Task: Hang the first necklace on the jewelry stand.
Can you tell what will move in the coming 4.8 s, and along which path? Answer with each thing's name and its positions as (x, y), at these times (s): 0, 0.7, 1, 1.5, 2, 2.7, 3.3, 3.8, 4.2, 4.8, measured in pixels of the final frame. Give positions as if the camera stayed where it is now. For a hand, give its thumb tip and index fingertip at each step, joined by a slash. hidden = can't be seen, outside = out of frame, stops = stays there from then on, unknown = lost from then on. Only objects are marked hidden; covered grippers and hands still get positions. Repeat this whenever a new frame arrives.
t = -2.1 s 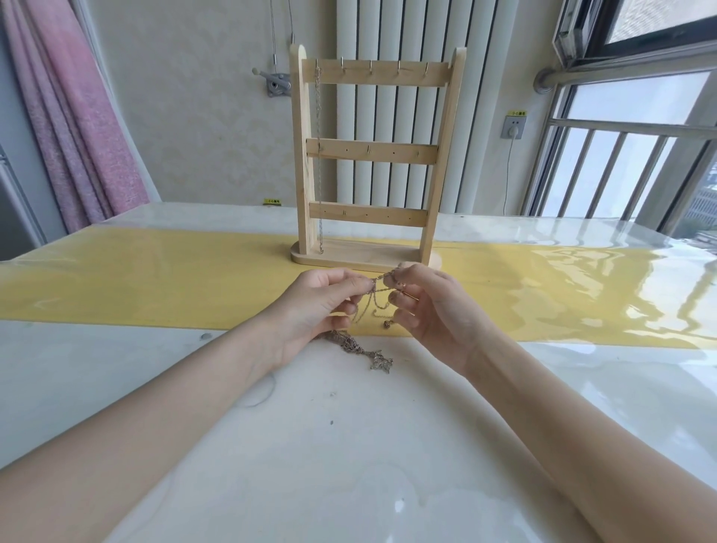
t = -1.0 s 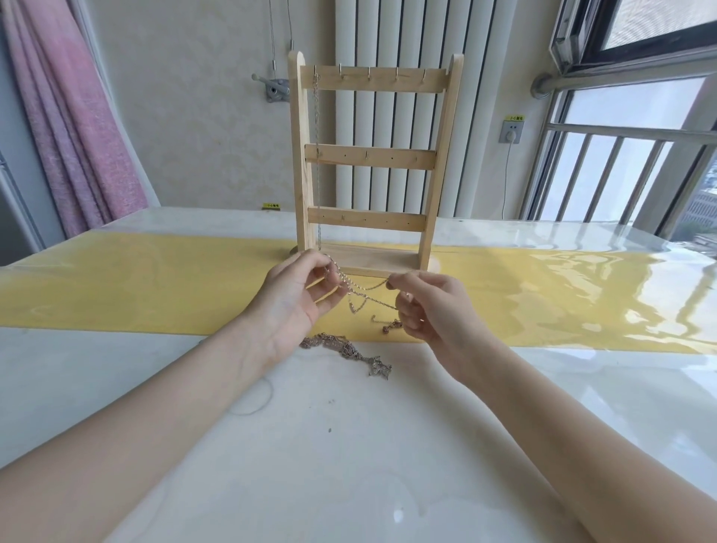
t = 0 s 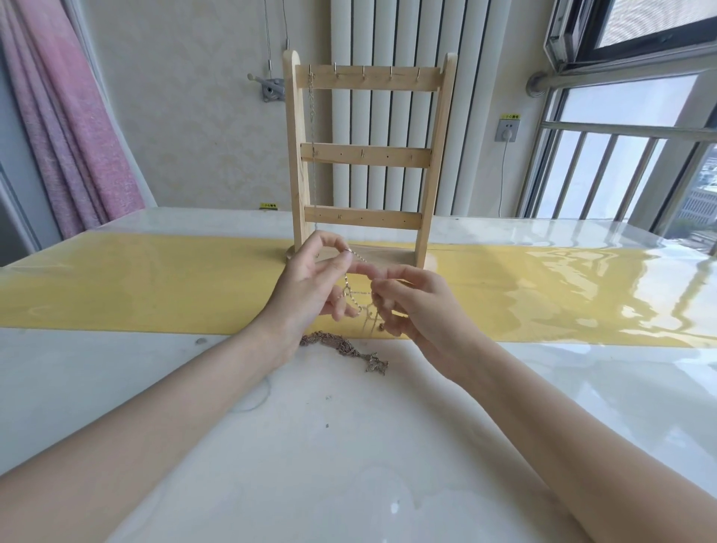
thin beaded chain necklace: (358, 296) (356, 292) (372, 285) (375, 293) (353, 290) (366, 302) (380, 322) (367, 308) (363, 310) (360, 310)
left hand: (351, 252)/(347, 256) (342, 258)/(340, 264) (354, 271)/(344, 272) (361, 283)/(352, 298) (350, 272)/(355, 304) (358, 278)/(344, 316) (378, 307)/(381, 293) (369, 300)/(373, 291) (363, 293)/(364, 298) (354, 294)/(353, 296)
right hand: (370, 286)/(367, 281) (394, 291)/(392, 296) (408, 268)/(407, 268) (405, 258)/(412, 253) (374, 278)/(373, 289) (377, 309)/(379, 310) (370, 297)/(381, 297) (378, 287)/(377, 296) (372, 302)/(368, 302) (367, 305)/(363, 319)

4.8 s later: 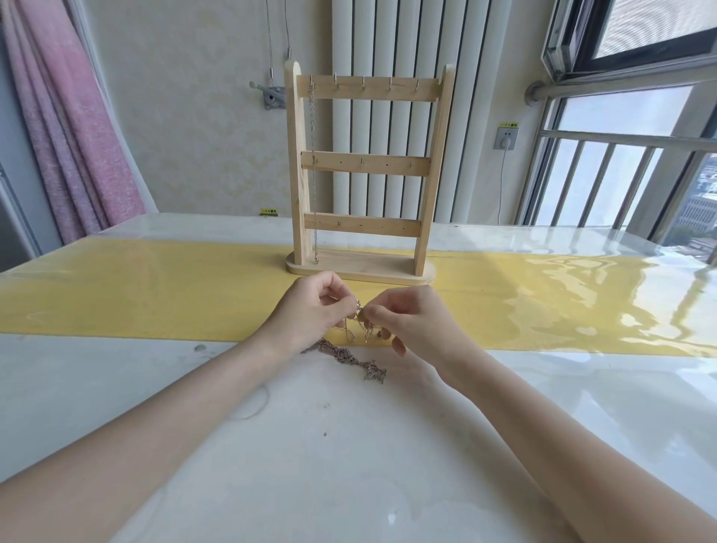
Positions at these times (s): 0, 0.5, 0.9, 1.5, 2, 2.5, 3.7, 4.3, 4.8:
thin beaded chain necklace: (358, 317) (362, 319) (368, 319) (363, 315) (361, 324) (360, 321) (358, 299) (357, 315) (356, 303)
left hand: (353, 301)/(352, 304) (365, 310)/(371, 301) (358, 310)/(369, 289) (361, 295)/(365, 280) (367, 305)/(365, 286) (360, 298)/(359, 283) (336, 279)/(331, 275) (343, 315)/(353, 288) (327, 257)/(337, 279)
right hand: (366, 312)/(362, 327) (364, 307)/(373, 318) (372, 306)/(381, 320) (366, 299)/(361, 307) (359, 310)/(369, 320) (360, 307)/(365, 312) (400, 279)/(401, 270) (393, 285)/(390, 258) (408, 291)/(393, 254)

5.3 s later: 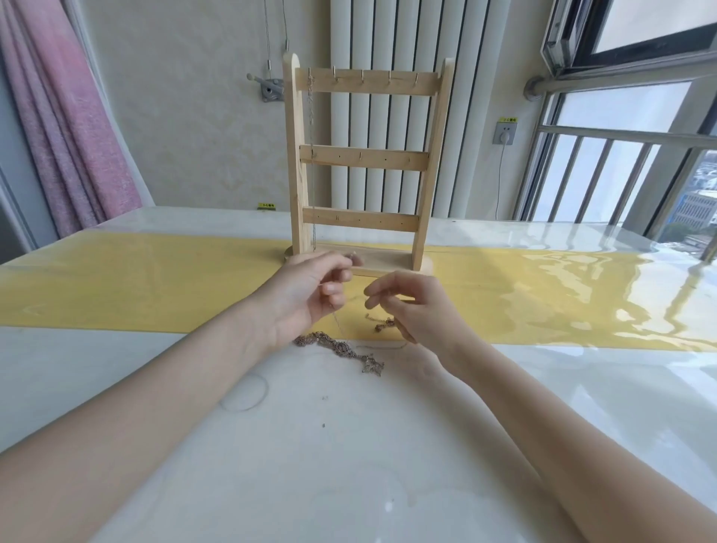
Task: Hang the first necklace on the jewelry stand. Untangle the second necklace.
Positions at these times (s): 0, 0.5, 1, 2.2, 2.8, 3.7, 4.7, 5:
thin beaded chain necklace: (342, 325) (354, 284) (362, 256) (331, 128) (333, 134) (332, 152) stops
necklace with star pendant: (341, 348) (341, 348) (341, 348) (341, 348) (341, 348) (346, 348) (351, 331) (353, 332)
left hand: (353, 265)/(363, 263) (344, 219)/(358, 201) (362, 182)/(365, 186) (312, 89)/(331, 97) (322, 116)/(335, 122) (336, 343)/(341, 336) (352, 312)/(359, 310) (357, 315)/(358, 314)
right hand: (391, 301)/(370, 297) (351, 218)/(328, 223) (355, 157)/(336, 187) (344, 52)/(336, 57) (349, 114)/(355, 128) (344, 322)/(341, 327) (366, 315)/(361, 316) (365, 314)/(360, 314)

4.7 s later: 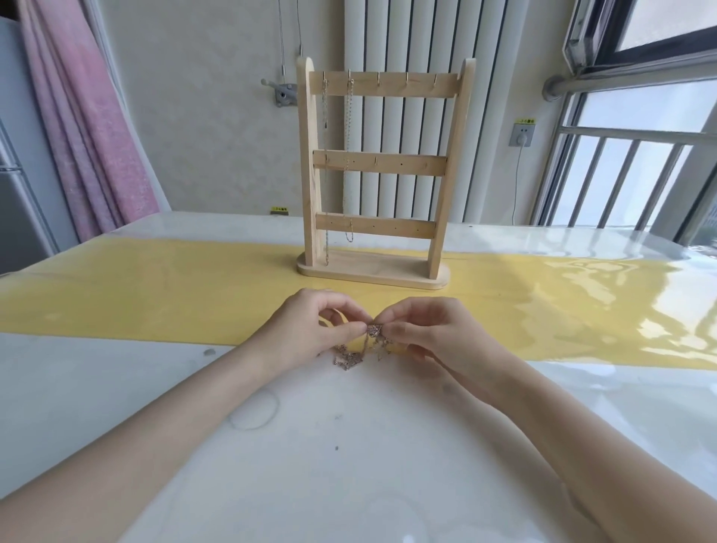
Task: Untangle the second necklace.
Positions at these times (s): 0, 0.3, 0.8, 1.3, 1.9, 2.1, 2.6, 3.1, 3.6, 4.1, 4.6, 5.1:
necklace with star pendant: (365, 345) (367, 347) (376, 348) (370, 347) (365, 340) (364, 350) (353, 341) (360, 343) (375, 348) (366, 342) (392, 345) (375, 351)
left hand: (367, 326)/(374, 324) (372, 329)/(373, 329) (378, 337)/(382, 330) (370, 333)/(374, 326) (372, 319)/(373, 316) (367, 333)/(370, 332) (362, 318)/(353, 315) (370, 325)/(358, 320) (379, 341)/(378, 315) (376, 326)/(365, 303) (401, 327)/(392, 303) (378, 328)/(372, 296)
right hand: (381, 329)/(376, 330) (380, 329)/(376, 329) (387, 329)/(383, 327) (386, 327)/(379, 322) (371, 325)/(378, 330) (367, 342)/(382, 339) (362, 343)/(370, 324) (382, 327)/(373, 326) (386, 317)/(378, 324) (373, 326)/(376, 334) (389, 315)/(396, 326) (375, 326)/(384, 335)

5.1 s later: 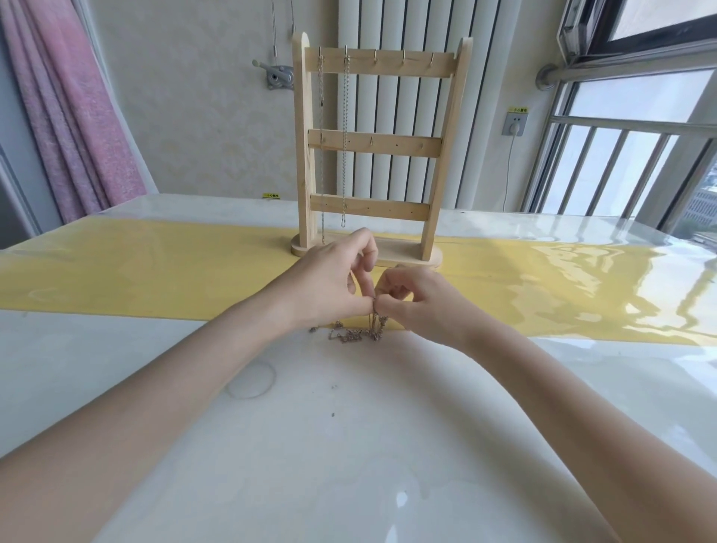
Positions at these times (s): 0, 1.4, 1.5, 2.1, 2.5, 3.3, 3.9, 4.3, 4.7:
necklace with star pendant: (371, 325) (382, 326) (378, 336) (377, 310) (378, 310) (374, 296) (376, 303) (379, 303) (382, 304)
left hand: (374, 303)/(368, 270) (382, 309)/(371, 281) (386, 322)/(375, 289) (381, 299)/(381, 277) (373, 296)/(373, 280) (374, 284)/(389, 291) (371, 275)/(383, 288) (374, 277)/(380, 284) (378, 280)/(376, 277)
right hand: (370, 301)/(379, 310) (380, 301)/(386, 307) (377, 310)/(383, 312) (397, 277)/(401, 284) (387, 284)/(395, 288) (408, 263)/(422, 289) (385, 283)/(384, 288) stops

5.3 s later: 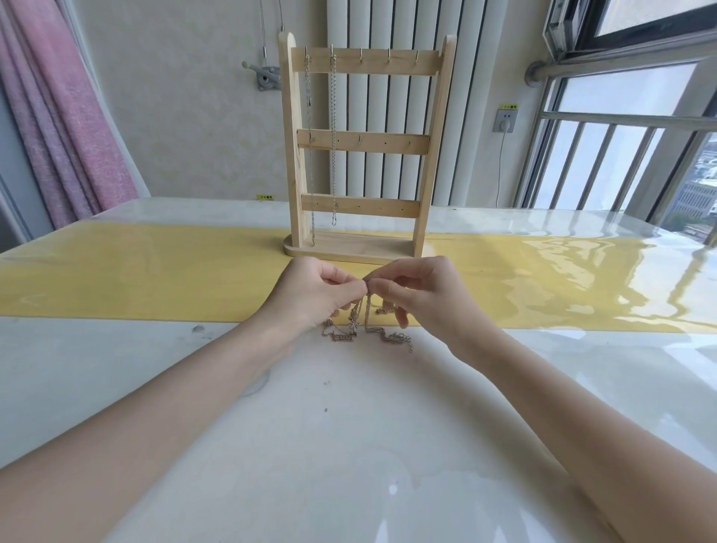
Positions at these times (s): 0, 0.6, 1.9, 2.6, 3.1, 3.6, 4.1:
necklace with star pendant: (363, 311) (372, 306) (380, 308) (376, 321) (373, 310) (379, 308) (371, 308)
left hand: (366, 285)/(364, 291) (375, 278)/(372, 276) (382, 289)/(364, 260) (382, 297)/(372, 265) (370, 282)/(358, 250) (376, 281)/(363, 252) (366, 289)/(363, 271)
right hand: (372, 281)/(364, 289) (373, 280)/(370, 285) (378, 281)/(377, 285) (379, 297)/(389, 301) (368, 288)/(375, 298) (376, 281)/(389, 284) (372, 285)/(392, 265)

